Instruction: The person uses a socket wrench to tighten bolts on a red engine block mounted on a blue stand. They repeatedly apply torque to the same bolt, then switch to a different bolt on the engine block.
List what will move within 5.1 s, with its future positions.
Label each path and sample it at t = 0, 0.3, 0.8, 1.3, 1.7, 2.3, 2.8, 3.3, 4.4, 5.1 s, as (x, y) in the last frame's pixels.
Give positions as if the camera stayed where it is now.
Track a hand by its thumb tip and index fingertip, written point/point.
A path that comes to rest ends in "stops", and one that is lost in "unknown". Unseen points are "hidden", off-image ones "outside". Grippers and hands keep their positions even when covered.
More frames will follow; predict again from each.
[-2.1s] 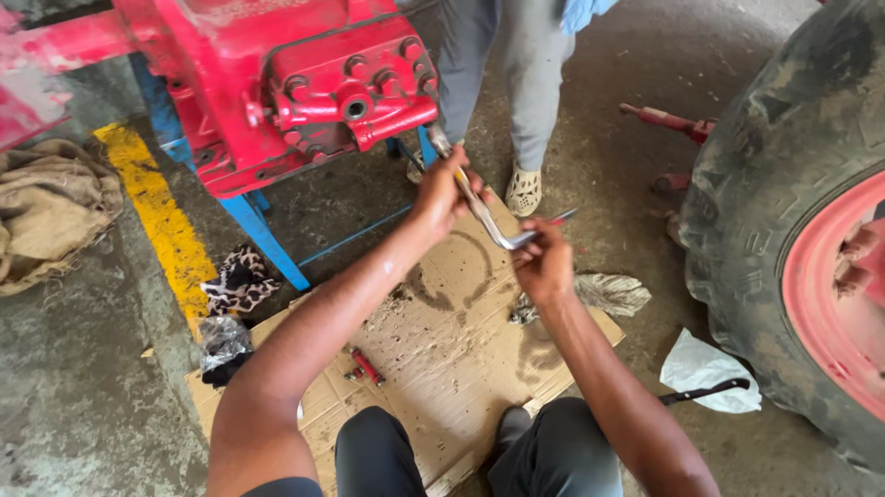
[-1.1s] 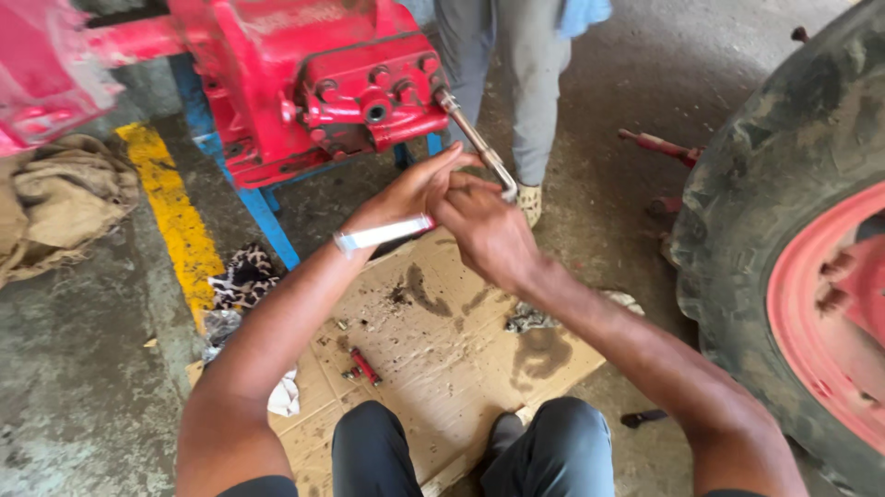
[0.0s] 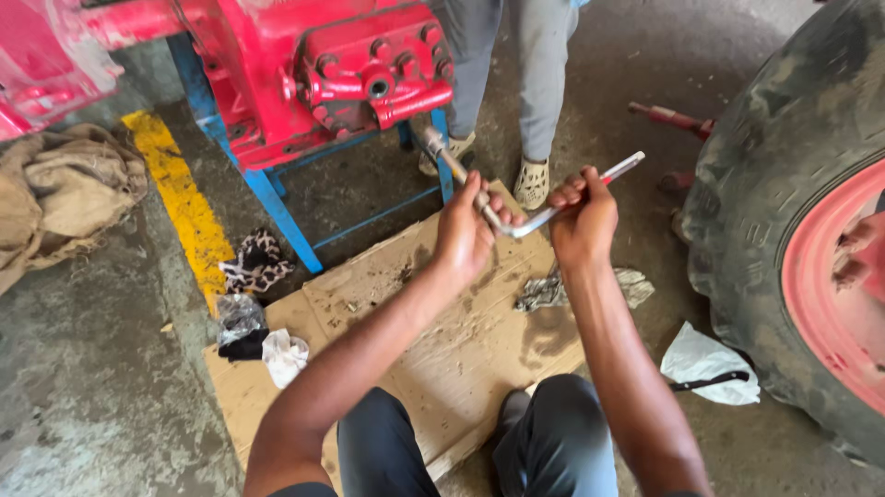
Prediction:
L-shaped chrome and red wrench handle: (567, 199) (466, 305) hidden hidden hidden (377, 356) (405, 355) (387, 360) (382, 294) (398, 279)
metal extension bar with yellow band: (460, 174) (432, 245) (418, 285) (409, 291) (408, 289) (421, 278) (407, 285) (411, 293) (298, 358) (298, 358)
chrome socket: (433, 141) (428, 209) (428, 231) (427, 251) (420, 234) (425, 232) (429, 230) (419, 245) (420, 244) (399, 237)
left hand: (470, 178)/(479, 194) (443, 261)/(446, 281) (431, 290)/(440, 303) (422, 310)/(432, 321) (416, 305)/(406, 297) (331, 332)/(343, 335) (400, 310)/(413, 313) (363, 311)/(371, 311) (311, 313)/(328, 316) (400, 317)/(404, 315)
right hand: (584, 172)/(578, 176) (482, 237)/(488, 235) (407, 222)/(409, 234) (427, 226)/(419, 240) (418, 210)/(412, 226) (453, 196)/(445, 207) (429, 211)/(420, 223) (401, 230)/(403, 236) (431, 218)/(417, 231) (410, 216)/(398, 228)

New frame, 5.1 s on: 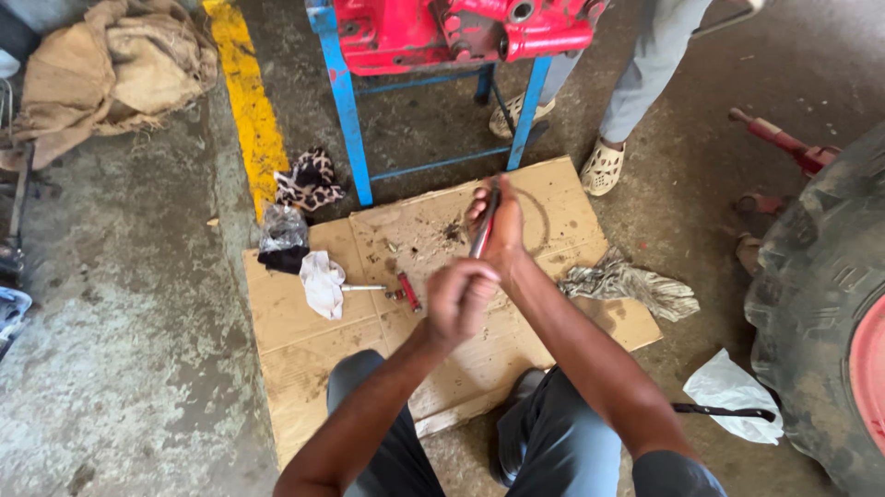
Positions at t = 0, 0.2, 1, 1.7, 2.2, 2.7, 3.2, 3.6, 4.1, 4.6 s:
L-shaped chrome and red wrench handle: (483, 235) (473, 199) (477, 114) (482, 152) (498, 144) (501, 156) (514, 158) (511, 154) (497, 139) (509, 156)
chrome socket: (495, 191) (467, 121) (459, 51) stops
left hand: (488, 274)/(491, 273) (535, 280)/(526, 269) (497, 172)/(516, 176) (546, 217)/(566, 209) (505, 170)/(512, 154) (516, 133)/(527, 151) (518, 137)/(527, 133) (521, 127)/(528, 129) (506, 114)/(520, 123) (526, 111)/(533, 123)
right hand: (503, 173)/(487, 182) (473, 165)/(451, 164) (489, 105)/(464, 106) (491, 168)/(489, 141) (577, 205)/(551, 184) (479, 259)/(479, 249) (495, 237)/(487, 226) (520, 236)/(499, 220) (561, 186)/(532, 177) (570, 218)/(515, 215)

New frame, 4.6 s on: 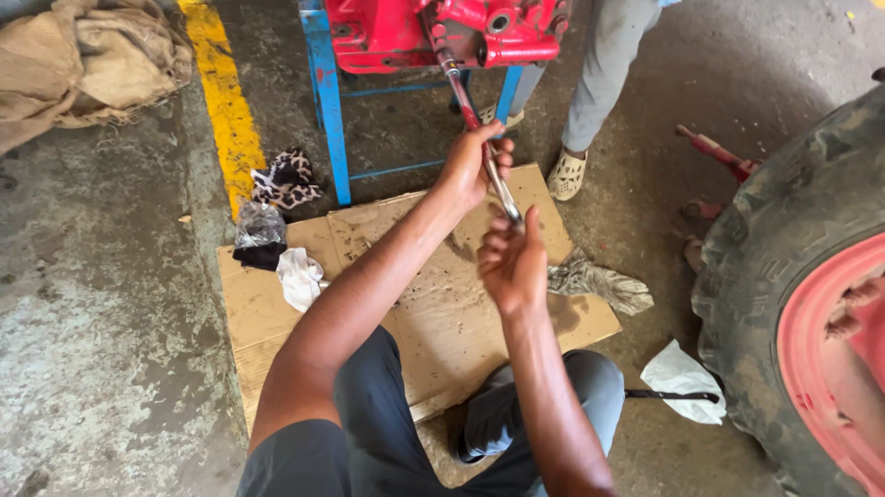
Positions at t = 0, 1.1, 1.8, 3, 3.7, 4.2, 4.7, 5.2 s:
L-shaped chrome and red wrench handle: (485, 152) (478, 148) (475, 151) (488, 138) (485, 149) (466, 146) (444, 209) (420, 289)
chrome socket: (447, 61) (448, 62) (447, 61) (448, 62) (449, 63) (447, 61) (429, 119) (416, 201)
dark steel bolt: hidden hidden hidden hidden hidden hidden (445, 67) (432, 169)
left hand: (501, 113)/(506, 125) (493, 129)/(494, 136) (489, 126)/(496, 139) (495, 137)/(507, 139) (490, 116)/(497, 122) (455, 75)/(460, 79) (429, 98)/(432, 108) (425, 200)/(425, 203)
right hand: (538, 205)/(491, 202) (544, 204)/(544, 185) (533, 207)/(513, 218) (531, 190)/(512, 186) (494, 214)/(471, 200) (518, 221)/(495, 208) (530, 158)/(512, 153) (453, 58)/(444, 78)

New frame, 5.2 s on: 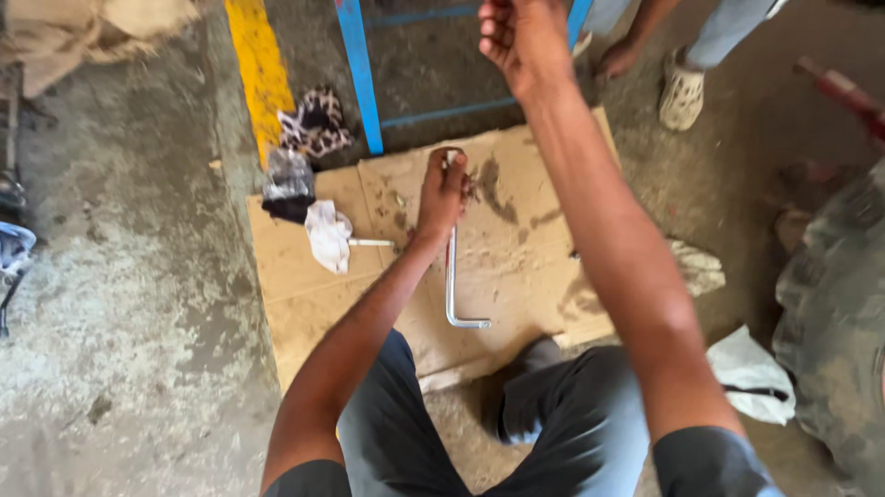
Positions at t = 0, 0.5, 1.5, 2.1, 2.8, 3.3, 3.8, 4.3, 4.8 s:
L-shaped chrome and red wrench handle: (451, 262) (428, 277) (623, 126) (652, 92) (660, 94) (660, 98) (653, 104) (682, 83) (660, 91)
chrome socket: (451, 157) (410, 185) outside outside outside outside outside outside outside
dark steel bolt: (472, 123) (458, 207) hidden (394, 213) stops
left hand: (462, 158)/(463, 160) (419, 180)/(420, 184) (614, 17)/(626, 28) (652, 56)/(665, 71) (659, 68)/(674, 94) (666, 50)/(675, 67) (674, 63)/(668, 75) (702, 75)/(712, 101) (681, 88)/(684, 108)
right hand: outside (446, 197)/(456, 205) (636, 137)/(608, 126) (656, 116)/(651, 100) (627, 193)/(613, 183) (720, 180)/(628, 168) (712, 152)/(701, 172) (640, 193)/(590, 185) (663, 186)/(664, 164)

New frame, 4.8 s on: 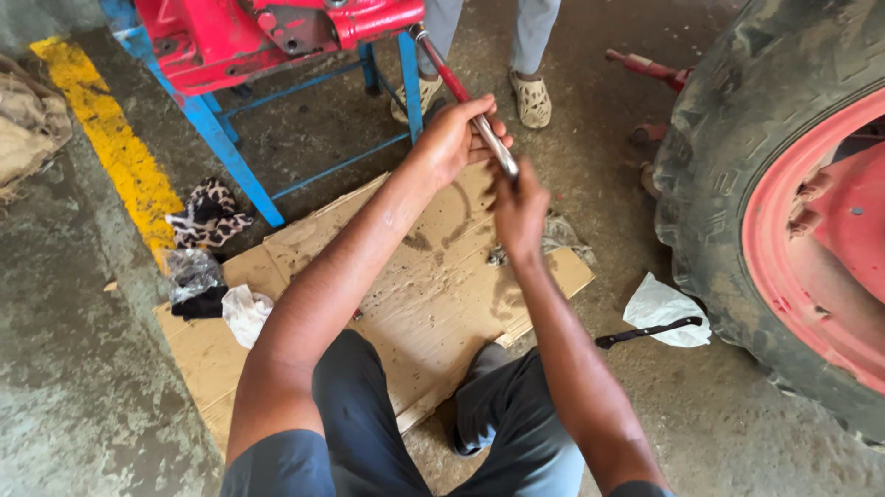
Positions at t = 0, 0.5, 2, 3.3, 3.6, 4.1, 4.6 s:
left hand: (484, 102)/(494, 116) (472, 90)/(486, 101) (485, 80)/(501, 92) (480, 95)/(492, 99) (475, 83)/(484, 97) (474, 86)/(486, 100) (468, 77)/(477, 87)
right hand: (499, 180)/(495, 162) (458, 195)/(440, 188) (560, 168)/(550, 179) (524, 167)/(502, 162) (462, 216)/(455, 194) (462, 210)/(454, 208) (462, 214)/(444, 183)

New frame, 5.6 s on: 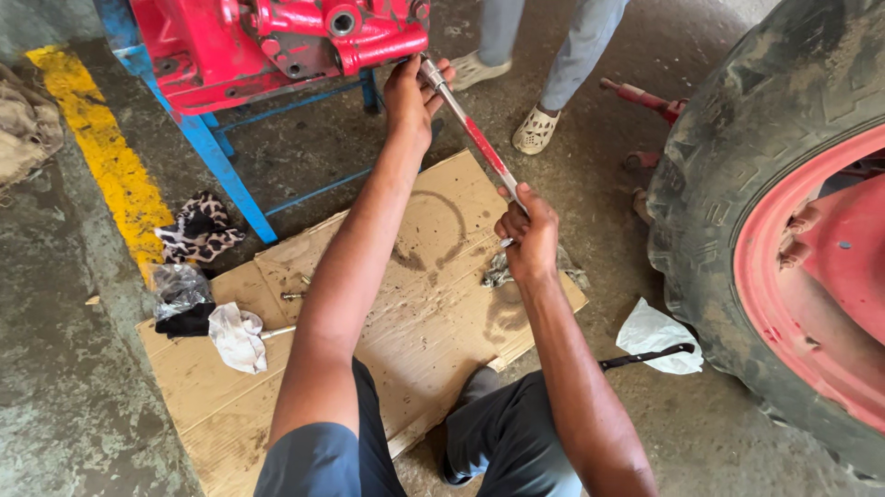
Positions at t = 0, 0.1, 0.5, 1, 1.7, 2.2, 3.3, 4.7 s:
L-shaped chrome and red wrench handle: (487, 149) (495, 149) (543, 146) (503, 172) (501, 115) (475, 92) (495, 96) (493, 95)
chrome socket: (429, 69) (434, 69) hidden hidden hidden (424, 9) stops
dark steel bolt: hidden hidden (448, 132) (366, 249) hidden hidden hidden hidden
left hand: (413, 49)/(429, 52) (416, 49)/(429, 53) (448, 140)/(450, 140) (363, 256)/(363, 246) (474, 94)/(482, 89) (461, 79)/(466, 83) (508, 75)/(512, 88) (501, 79)/(513, 88)
right hand: (527, 188)/(501, 191) (535, 189)/(511, 192) (583, 190)/(551, 195) (543, 197)/(517, 208) (526, 168)/(514, 172) (492, 130)/(477, 139) (516, 196)/(514, 180) (540, 192)/(477, 194)

